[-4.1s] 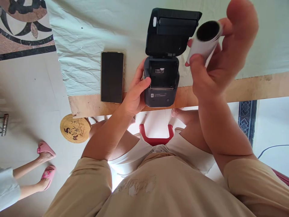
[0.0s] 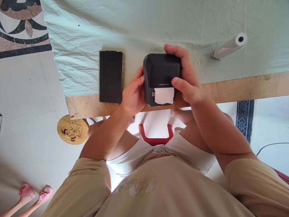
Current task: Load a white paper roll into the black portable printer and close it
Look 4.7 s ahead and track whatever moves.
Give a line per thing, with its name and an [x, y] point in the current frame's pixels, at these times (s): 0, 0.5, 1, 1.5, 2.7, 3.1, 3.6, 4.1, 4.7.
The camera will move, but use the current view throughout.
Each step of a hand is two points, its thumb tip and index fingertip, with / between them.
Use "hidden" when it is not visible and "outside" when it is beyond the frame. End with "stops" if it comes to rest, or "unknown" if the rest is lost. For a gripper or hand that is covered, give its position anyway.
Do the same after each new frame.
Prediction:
black portable printer: [162, 80] [160, 78] [164, 77] [161, 76] [157, 75] stops
thin white paper roll with wide black core: hidden hidden [165, 78] [163, 79] [201, 47] [184, 54] stops
white paper roll with narrow core: [231, 46] [231, 46] [231, 46] [231, 46] [231, 46] [231, 46] [230, 44] [237, 29] [219, 41]
left hand: [147, 76]/[151, 66] [141, 74]/[150, 68] [150, 75]/[159, 67] [153, 85]/[157, 66] [150, 79]/[151, 73] [151, 78]/[152, 71] [152, 78]/[154, 71] stops
right hand: [174, 87]/[168, 49] [167, 92]/[169, 45] [200, 26]/[212, 46] [169, 72]/[165, 73] [184, 52]/[193, 53] [177, 67]/[179, 48] [227, 55]/[250, 26] [234, 42]/[262, 8] [223, 41]/[221, 35]

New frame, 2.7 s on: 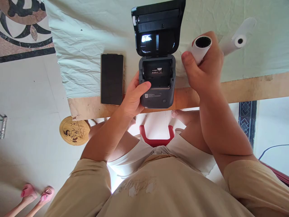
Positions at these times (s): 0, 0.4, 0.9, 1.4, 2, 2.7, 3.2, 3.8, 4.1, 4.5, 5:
thin white paper roll with wide black core: [200, 49] [183, 56] stops
white paper roll with narrow core: [233, 44] [233, 44] [230, 45] [236, 31] [218, 43] [233, 33] [234, 11] [167, 70] [162, 75] [158, 82] [157, 81]
left hand: [150, 81]/[151, 75] [151, 80]/[152, 73] [153, 80]/[154, 73] [154, 79]/[154, 74] [153, 80]/[154, 74] [156, 82]/[156, 73] [153, 83]/[153, 74] [159, 85]/[155, 71] [156, 82]/[155, 73] [156, 85]/[152, 72] [155, 85]/[147, 64]
right hand: [184, 54]/[193, 55] [177, 69]/[179, 51] [227, 56]/[250, 28] [233, 44]/[261, 10] [222, 43]/[220, 37] [230, 26]/[238, 21] [229, 22]/outside [172, 80]/[169, 73] [170, 75]/[163, 80] [154, 98]/[155, 99] [163, 93]/[169, 80]

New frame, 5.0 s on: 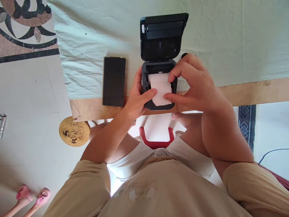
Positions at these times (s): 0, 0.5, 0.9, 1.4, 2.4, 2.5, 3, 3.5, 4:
black portable printer: [159, 81] [165, 84] [163, 84] [161, 87] [160, 87] [160, 87] [160, 85] stops
white paper roll with narrow core: [160, 84] [165, 89] [164, 93] hidden hidden hidden hidden hidden hidden
left hand: [158, 88]/[150, 68] [164, 100]/[153, 63] [162, 103]/[148, 63] [155, 88]/[149, 63] [159, 90]/[153, 74] [159, 90]/[153, 72] [140, 74]/[154, 73] [140, 73]/[151, 71] [140, 70]/[153, 70]
right hand: [165, 96]/[170, 84] [199, 58]/[235, 3] [175, 85]/[177, 79] [170, 92]/[167, 63] [169, 95]/[167, 64] [169, 95]/[167, 64] [173, 85]/[168, 60] [164, 90]/[167, 55] [164, 91]/[167, 54]

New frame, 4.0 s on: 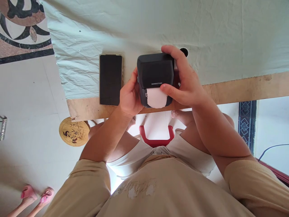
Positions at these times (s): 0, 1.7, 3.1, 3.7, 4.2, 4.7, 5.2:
thin white paper roll with wide black core: [183, 53] [183, 53] [180, 57] [193, 45] [194, 51] [162, 76] [157, 83]
left hand: [135, 68]/[149, 67] [146, 75]/[155, 68] [140, 73]/[151, 67] [135, 73]/[148, 69] [146, 73]/[154, 68] [151, 75]/[155, 68] [155, 86]/[150, 72]

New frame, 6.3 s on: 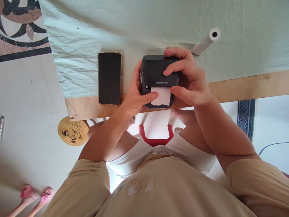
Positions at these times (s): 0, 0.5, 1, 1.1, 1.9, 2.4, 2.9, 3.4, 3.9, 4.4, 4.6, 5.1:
thin white paper roll with wide black core: hidden hidden hidden hidden hidden hidden hidden [158, 81] [161, 80] [174, 74] [219, 40] [191, 62]
left hand: [160, 92]/[147, 61] [151, 82]/[152, 73] [154, 84]/[153, 74] [154, 83]/[153, 75] [136, 69]/[157, 72] [131, 69]/[152, 71] [134, 68]/[152, 73] [140, 75]/[151, 71] [150, 79]/[154, 71] [150, 80]/[154, 72] [148, 78]/[155, 72] [148, 78]/[155, 71]
right hand: [174, 91]/[165, 76] [164, 93]/[165, 58] [165, 94]/[165, 62] [165, 93]/[165, 62] unknown

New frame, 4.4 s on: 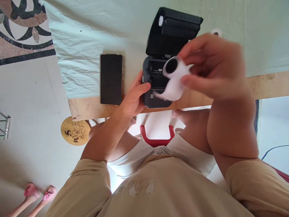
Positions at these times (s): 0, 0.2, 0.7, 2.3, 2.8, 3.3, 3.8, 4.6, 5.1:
thin white paper roll with wide black core: [175, 75] [220, 41] [192, 62] [187, 59] stops
white paper roll with narrow core: [216, 33] [216, 33] [216, 33] [208, 41] [231, 35] [202, 50] [162, 70] [155, 79] [154, 80]
left hand: [151, 81]/[155, 73] [149, 79]/[156, 73] [149, 79]/[156, 72] [151, 79]/[156, 73] [151, 80]/[157, 73] [151, 79]/[155, 74] [156, 82]/[155, 72] [152, 81]/[151, 75] [152, 85]/[148, 74]
right hand: [180, 77]/[180, 58] [229, 36]/[213, 29] [178, 66]/[186, 64] [205, 54]/[207, 26] [241, 33]/[240, 10] unknown

